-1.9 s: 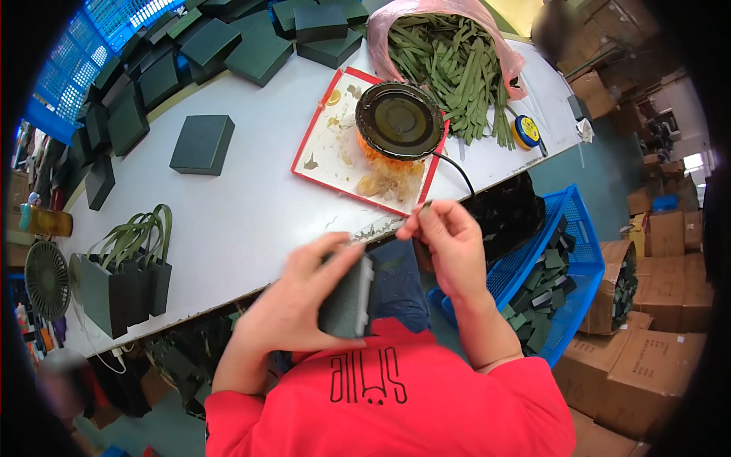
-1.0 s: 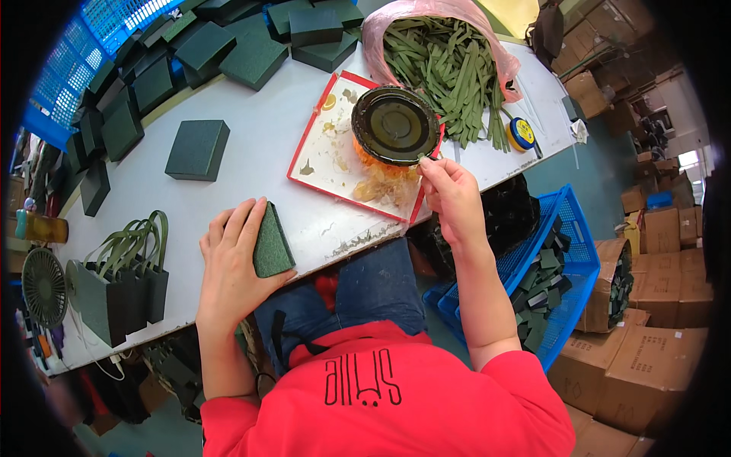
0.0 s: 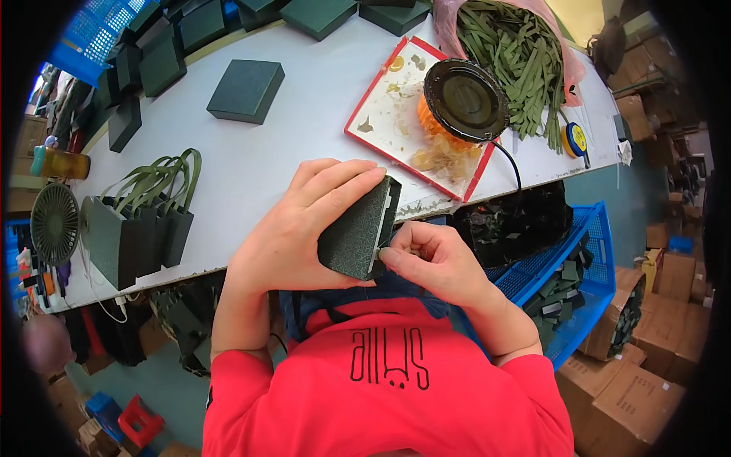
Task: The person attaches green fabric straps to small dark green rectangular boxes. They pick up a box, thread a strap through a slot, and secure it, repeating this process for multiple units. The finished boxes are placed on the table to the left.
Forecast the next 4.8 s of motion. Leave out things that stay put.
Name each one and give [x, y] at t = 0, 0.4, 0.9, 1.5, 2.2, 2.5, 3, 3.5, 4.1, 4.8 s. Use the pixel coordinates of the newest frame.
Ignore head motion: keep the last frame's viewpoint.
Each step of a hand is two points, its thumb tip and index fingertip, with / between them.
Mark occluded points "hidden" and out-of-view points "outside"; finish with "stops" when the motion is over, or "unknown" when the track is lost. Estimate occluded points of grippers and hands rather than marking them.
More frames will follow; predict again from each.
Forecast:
small dark green box: [360, 231] [362, 234] [351, 221] [335, 221] [349, 225] [354, 226] [353, 226] [368, 244] [371, 249] [366, 238]
green fabric strap: [383, 256] [406, 255] [402, 240] [417, 225] [437, 208] [442, 214] [445, 219] [434, 276] [442, 285] [419, 224]
left hand: [361, 270]/[381, 174] [361, 267]/[384, 181] [352, 254]/[363, 170] [347, 259]/[344, 171] [350, 267]/[357, 177] [358, 268]/[367, 178] [356, 267]/[366, 178] [366, 282]/[393, 185] [359, 281]/[404, 210] [361, 269]/[391, 191]
right hand: [384, 257]/[391, 264] [380, 259]/[394, 267] [415, 230]/[404, 218] [485, 201]/[464, 183] [490, 151]/[478, 156] [486, 144]/[474, 156] [483, 150]/[474, 163] [415, 223]/[417, 233] [398, 228]/[414, 247] [395, 257]/[396, 252]

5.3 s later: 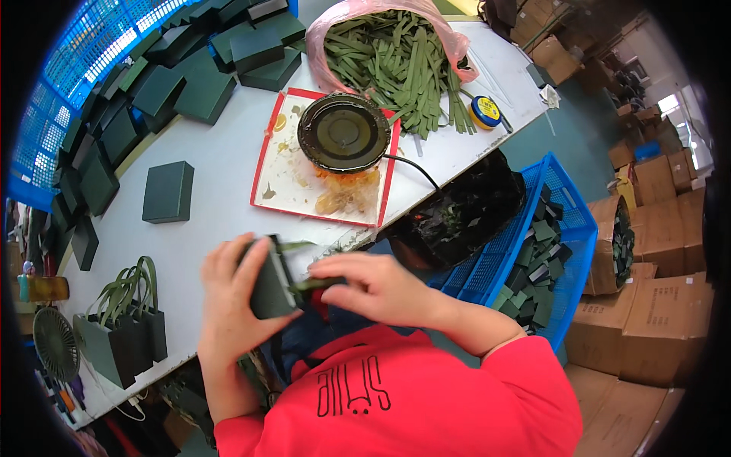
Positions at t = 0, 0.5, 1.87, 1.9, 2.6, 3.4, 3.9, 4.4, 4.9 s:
small dark green box: [272, 280] [222, 286] [242, 272] [242, 273] [257, 276] [284, 291] [275, 283] [276, 289] [264, 299]
green fabric strap: [323, 265] [203, 205] [240, 281] [240, 281] [252, 291] [279, 306] [272, 302] [267, 310] [252, 322]
green fabric strap: hidden [388, 120] [381, 203] [381, 204] [362, 228] [366, 238] [345, 263] [357, 261] [360, 278]
left hand: [286, 309]/[264, 245] [193, 274]/[188, 264] [259, 299]/[234, 245] [259, 299]/[234, 244] [281, 305]/[245, 237] [308, 323]/[280, 241] [296, 316]/[264, 237] [306, 327]/[262, 244] [299, 344]/[237, 251]
right hand: [331, 283]/[327, 273] [400, 127]/[397, 121] [379, 165]/[377, 175] [378, 165]/[377, 175] [365, 229]/[367, 234] [317, 304]/[337, 308] [331, 273]/[334, 276] [365, 254]/[344, 244] [382, 253]/[368, 215]

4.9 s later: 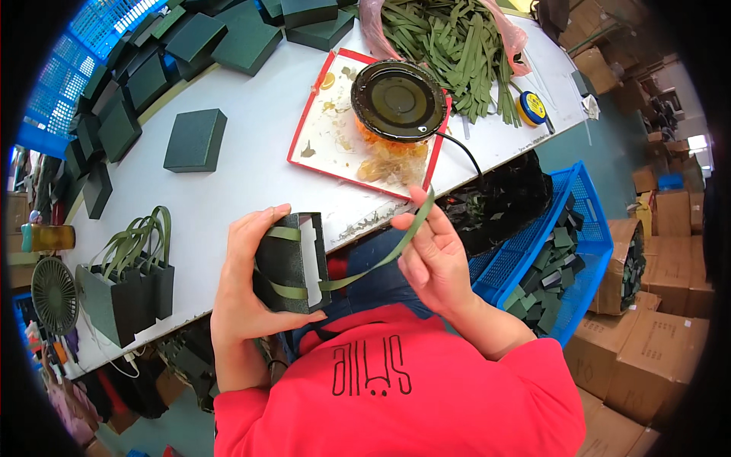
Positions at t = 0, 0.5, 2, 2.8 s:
small dark green box: [291, 263] [290, 260] [307, 259] [305, 274]
green fabric strap: [275, 286] [275, 277] [297, 275] [300, 291]
green fabric strap: [394, 252] [403, 225] [389, 276] [380, 295]
left hand: [320, 314]/[271, 207] [313, 303]/[279, 210] [328, 306]/[308, 198] [325, 313]/[311, 213]
right hand: [422, 229]/[411, 188] [480, 179]/[468, 169] [379, 231]/[380, 241] [337, 234]/[353, 249]

